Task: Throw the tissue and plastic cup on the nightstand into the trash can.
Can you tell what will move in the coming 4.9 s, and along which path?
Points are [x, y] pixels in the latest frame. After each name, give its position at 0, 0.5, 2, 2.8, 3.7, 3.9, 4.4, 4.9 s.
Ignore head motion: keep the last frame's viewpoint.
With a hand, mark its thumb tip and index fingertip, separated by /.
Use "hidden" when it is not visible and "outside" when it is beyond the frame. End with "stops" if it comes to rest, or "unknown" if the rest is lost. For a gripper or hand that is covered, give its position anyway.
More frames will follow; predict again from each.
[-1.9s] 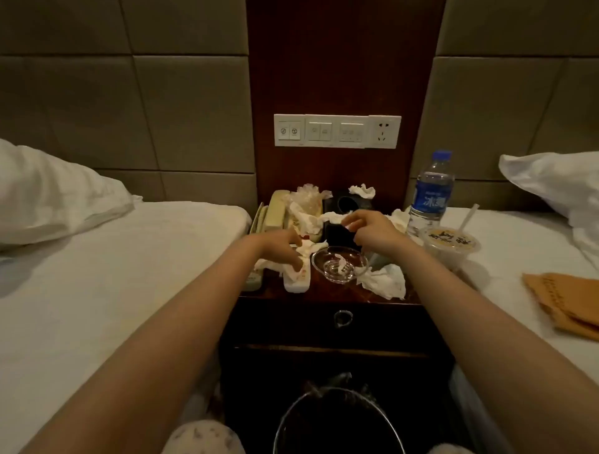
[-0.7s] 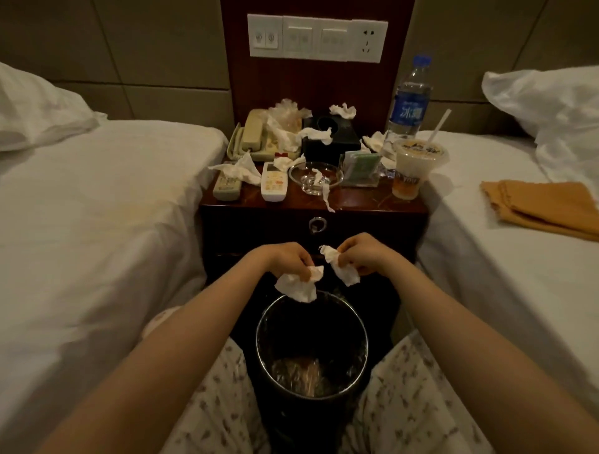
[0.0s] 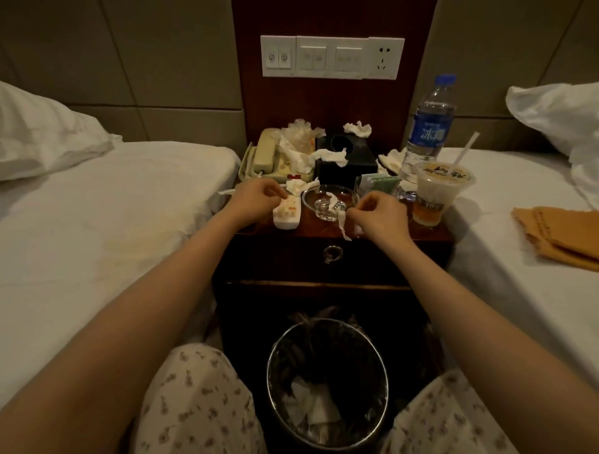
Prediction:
crumpled white tissue: [234, 192] [261, 200] hidden hidden hidden hidden hidden hidden
small crumpled tissue: [299, 186] [299, 186] [312, 183] hidden hidden hidden hidden hidden
long crumpled white tissue: [296, 159] [296, 159] [296, 159] [300, 162] [309, 156] [306, 153] [309, 240] [320, 330]
twisted white tissue: [329, 156] [329, 156] [329, 156] [323, 154] [328, 146] [332, 162] [338, 260] [350, 354]
left hand: [276, 199]/[288, 197] [260, 198]/[263, 196] [308, 180]/[308, 170] [296, 174]/[289, 177] [301, 156]/[300, 153] [300, 153]/[297, 151] [303, 237]/[305, 232] [316, 315]/[317, 315]
right hand: [346, 208]/[353, 211] [353, 203]/[356, 204] [342, 195]/[337, 193] [340, 157]/[337, 153] [341, 153]/[337, 154] [339, 157]/[335, 158] [340, 246]/[338, 244] [346, 340]/[343, 340]

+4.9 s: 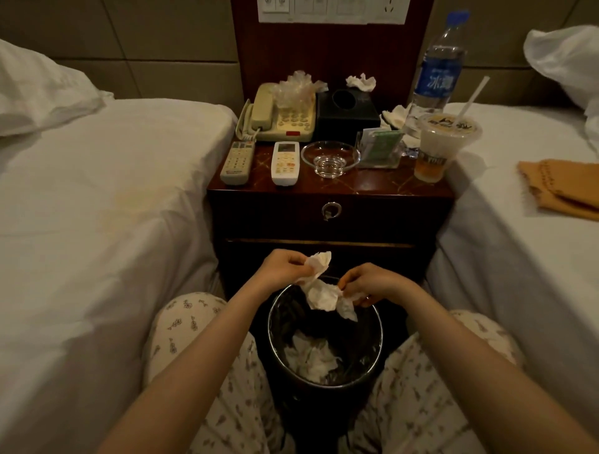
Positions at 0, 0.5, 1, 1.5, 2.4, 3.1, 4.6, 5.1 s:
plastic cup with straw: [440, 148] [440, 148] [440, 148] [441, 145] [362, 220] [324, 342] hidden hidden
crumpled clear plastic bag: [298, 90] [298, 90] [298, 90] [298, 90] [298, 90] [298, 90] [304, 84] [299, 75]
small white tissue wad: [360, 83] [360, 83] [360, 83] [360, 83] [360, 83] [360, 83] [349, 75] [357, 76]
left hand: [314, 269]/[315, 269] [315, 294]/[321, 298] [379, 202]/[385, 196] [431, 148]/[415, 122] [343, 188]/[339, 190] [306, 316]/[294, 318] [302, 95]/[295, 60] [296, 84]/[289, 59]
right hand: [343, 293]/[340, 292] [342, 292]/[340, 295] [417, 185]/[414, 179] [455, 150]/[487, 123] [373, 212]/[394, 191] [337, 317]/[352, 293] [347, 70]/[348, 65] [348, 83]/[353, 88]

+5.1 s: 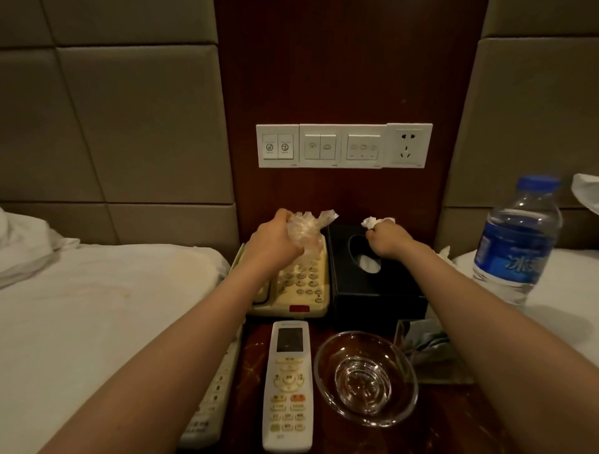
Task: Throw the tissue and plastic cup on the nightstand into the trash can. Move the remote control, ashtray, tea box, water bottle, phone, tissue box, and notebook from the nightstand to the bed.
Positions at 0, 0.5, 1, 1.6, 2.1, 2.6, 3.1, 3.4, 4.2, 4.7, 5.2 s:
crumpled clear plastic bag: [307, 231] [295, 248] [313, 392] outside outside outside outside hidden hidden hidden hidden
small white tissue wad: [376, 223] [358, 233] [397, 356] outside outside stops
crumpled white tissues: [444, 256] [444, 256] [444, 256] [444, 256] [444, 256] [444, 256] [444, 256] [444, 256] [444, 256] [444, 256] [454, 265]
water bottle with blue label: [513, 253] [513, 253] [513, 253] [513, 253] [513, 253] [513, 253] [513, 253] [505, 259] [510, 257] [555, 267] [556, 271]
left hand: [303, 243]/[293, 213] [293, 259]/[270, 219] [307, 424]/[280, 357] outside outside outside [460, 335]/[461, 318] [435, 277]/[440, 267] [433, 255]/[440, 263] [440, 308]/[431, 297] [461, 294]/[446, 289]
right hand: [367, 232]/[373, 234] [368, 247]/[364, 225] [455, 415]/[416, 379] outside outside outside [503, 321]/[545, 307] [466, 282]/[514, 267] [473, 281]/[483, 268] [502, 281]/[518, 275] [507, 279]/[520, 274]

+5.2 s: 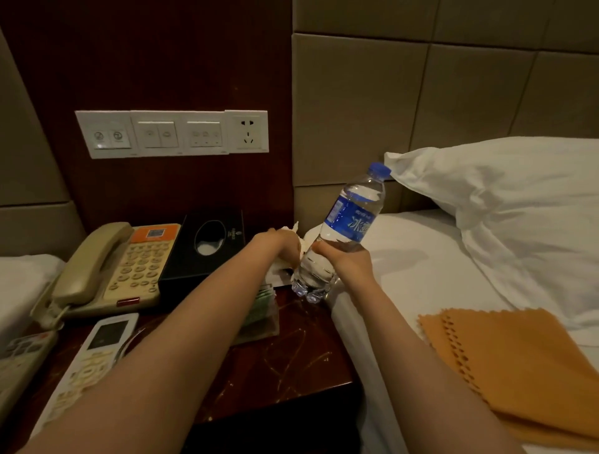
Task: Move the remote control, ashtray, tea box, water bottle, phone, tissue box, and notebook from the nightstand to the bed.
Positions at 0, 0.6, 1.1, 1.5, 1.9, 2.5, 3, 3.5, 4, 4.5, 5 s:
crumpled white tissues: [295, 238] [280, 230] [289, 241] [287, 235] [260, 217] [169, 275] outside outside outside outside outside
water bottle with blue label: [343, 232] [339, 231] [322, 229] [323, 228] [307, 231] [302, 233] stops
left hand: [297, 262]/[290, 259] [285, 206]/[275, 195] [286, 245]/[281, 233] [279, 240]/[272, 233] [263, 211]/[257, 216] [215, 249]/[215, 261] [150, 430]/[151, 444] outside outside outside outside/[26, 409]
right hand: [313, 244]/[323, 238] [311, 242]/[324, 237] [296, 246]/[310, 235] [298, 246]/[311, 237] [283, 256]/[297, 244] [290, 256]/[313, 232] [144, 444]/[131, 426] outside outside outside outside

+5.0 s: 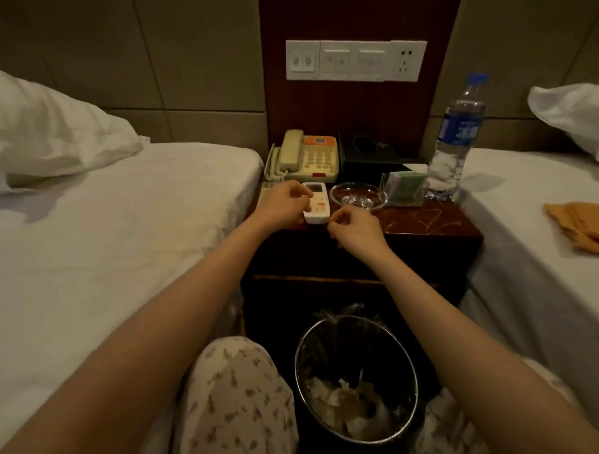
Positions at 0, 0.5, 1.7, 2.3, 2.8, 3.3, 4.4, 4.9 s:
grey TV remote: [266, 192] [271, 205] [215, 142] [175, 150] [182, 161] [177, 158] stops
white air-conditioner remote: [316, 203] [311, 193] [251, 133] [199, 133] [189, 149] stops
glass ashtray: [358, 198] [358, 198] [358, 198] [358, 198] [358, 198] [358, 198] [363, 200] [347, 190]
left hand: [306, 197]/[313, 195] [260, 207]/[290, 193] [218, 146]/[239, 121] [201, 154]/[206, 132] [194, 167]/[199, 154] [223, 162]/[229, 132] [385, 208]/[358, 173] [371, 197]/[339, 180]
right hand: [328, 222]/[326, 224] [308, 196]/[320, 189] [256, 139]/[282, 115] [208, 139]/[228, 120] [207, 151]/[214, 144] [249, 148]/[248, 137] [386, 175]/[436, 162] [383, 174]/[434, 162]

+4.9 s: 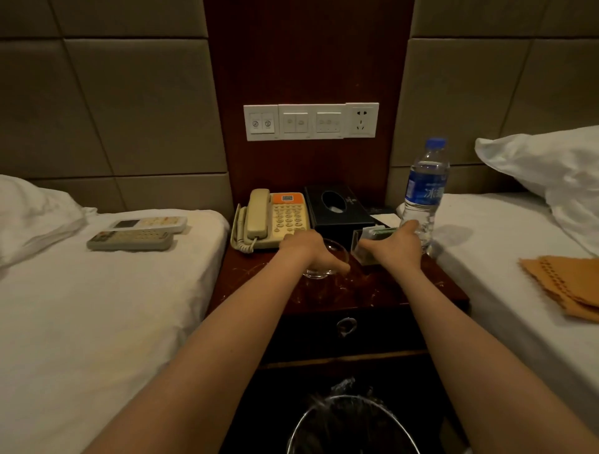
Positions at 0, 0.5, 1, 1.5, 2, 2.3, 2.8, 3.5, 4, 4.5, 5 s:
water bottle with blue label: [424, 195] [424, 195] [424, 195] [424, 195] [424, 195] [424, 195] [424, 195] [424, 195] [427, 197] [406, 175] [299, 161]
glass ashtray: [323, 260] [232, 240] [106, 257] [70, 264] [61, 276] stops
clear tea box with green packets: [374, 245] [290, 226] [174, 241] [130, 255] stops
left hand: [349, 267]/[313, 247] [264, 245]/[226, 226] [141, 255]/[103, 243] [112, 263]/[67, 248] [104, 271]/[60, 245] [99, 245]/[85, 210] [211, 215]/[208, 199] [347, 217]/[343, 204] [387, 223]/[380, 205] [390, 216]/[361, 186] [308, 184]/[277, 129]
right hand: [358, 239]/[407, 222] [280, 227]/[312, 201] [164, 250]/[186, 223] [123, 257]/[127, 230] [126, 260]/[132, 226] [144, 255]/[154, 212] [240, 226]/[248, 197] [374, 215]/[379, 195] [404, 193]/[437, 183] [386, 161]/[411, 156] [281, 135]/[302, 155]

